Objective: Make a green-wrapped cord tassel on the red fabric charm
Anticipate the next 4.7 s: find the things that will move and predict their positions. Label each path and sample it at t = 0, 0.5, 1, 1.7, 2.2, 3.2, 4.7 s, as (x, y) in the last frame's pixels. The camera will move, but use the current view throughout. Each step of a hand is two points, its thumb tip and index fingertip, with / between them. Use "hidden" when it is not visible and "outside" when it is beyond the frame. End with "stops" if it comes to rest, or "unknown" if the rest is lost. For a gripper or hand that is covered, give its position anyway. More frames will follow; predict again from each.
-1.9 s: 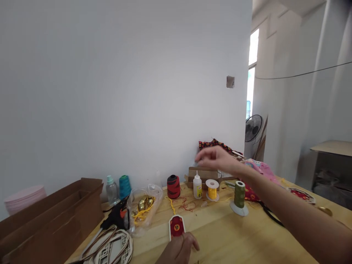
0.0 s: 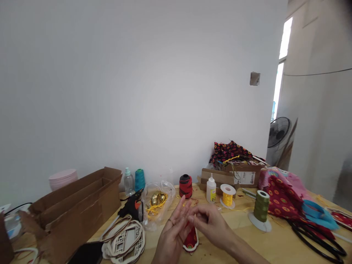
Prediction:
olive green thread: (175, 221) (174, 224) (172, 228) (173, 228) (175, 228) (172, 225) (185, 222)
left hand: (181, 215)/(182, 197) (179, 220)/(177, 194) (174, 213)/(173, 192) (174, 215)/(172, 192) (176, 216)/(177, 193) (172, 213)/(170, 193) (185, 213)/(188, 187)
right hand: (189, 217)/(188, 223) (182, 243)/(180, 243) (185, 239)/(181, 243) (185, 235)/(184, 246) (183, 242)/(190, 249) (194, 221)/(192, 218) (182, 240)/(177, 231)

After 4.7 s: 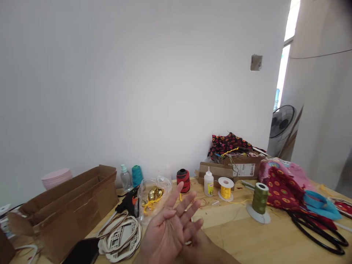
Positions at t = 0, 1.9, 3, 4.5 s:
olive green thread: (177, 220) (152, 220) (166, 232) (225, 123)
left hand: (176, 211)/(180, 184) (147, 197)/(156, 191) (155, 204)/(180, 207) (155, 201)/(147, 207)
right hand: (174, 237)/(170, 228) (167, 251)/(175, 257) (179, 231)/(177, 239) unknown

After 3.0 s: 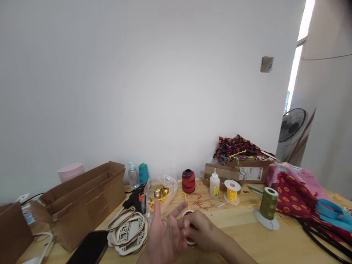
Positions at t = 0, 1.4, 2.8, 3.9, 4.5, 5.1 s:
olive green thread: (173, 230) (234, 124) (157, 213) (167, 228) (177, 234) (182, 254)
left hand: (163, 201)/(187, 206) (162, 198)/(154, 203) (149, 192)/(159, 183) (147, 201)/(179, 191) (168, 205)/(195, 206) (170, 211)/(214, 242)

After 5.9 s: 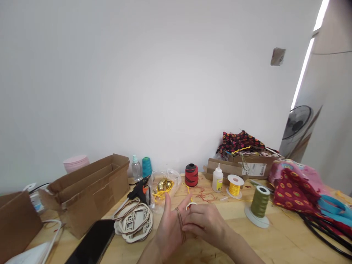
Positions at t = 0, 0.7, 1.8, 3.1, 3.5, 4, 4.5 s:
olive green thread: (180, 224) (173, 221) (172, 229) (173, 221) (173, 216) (192, 244) (172, 221)
left hand: (172, 194)/(196, 195) (151, 193)/(184, 184) (155, 196)/(189, 194) (154, 194)/(186, 186) (159, 190)/(179, 184) (182, 203)/(220, 234) (160, 193)/(182, 184)
right hand: (184, 225)/(184, 226) (182, 231)/(182, 237) (185, 225)/(188, 231) unknown

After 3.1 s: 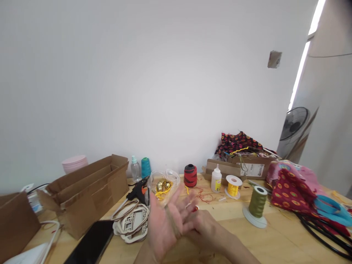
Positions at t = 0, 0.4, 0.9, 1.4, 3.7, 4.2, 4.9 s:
olive green thread: (173, 221) (172, 216) (191, 244) (171, 221) (169, 220) (159, 209) (184, 235)
left hand: (154, 194)/(185, 187) (159, 191)/(179, 185) (182, 203)/(219, 234) (160, 194)/(182, 185) (163, 193)/(177, 183) (152, 191)/(162, 178) (177, 199)/(206, 219)

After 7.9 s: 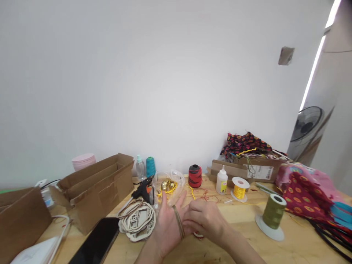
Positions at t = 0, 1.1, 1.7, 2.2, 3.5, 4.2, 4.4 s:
olive green thread: (179, 222) (176, 227) (175, 217) (191, 241) (172, 209) (171, 215) (173, 219)
left hand: (169, 192)/(191, 188) (159, 194)/(192, 191) (164, 190)/(185, 184) (182, 203)/(220, 230) (163, 190)/(170, 179) (161, 191)/(169, 182) (163, 192)/(170, 182)

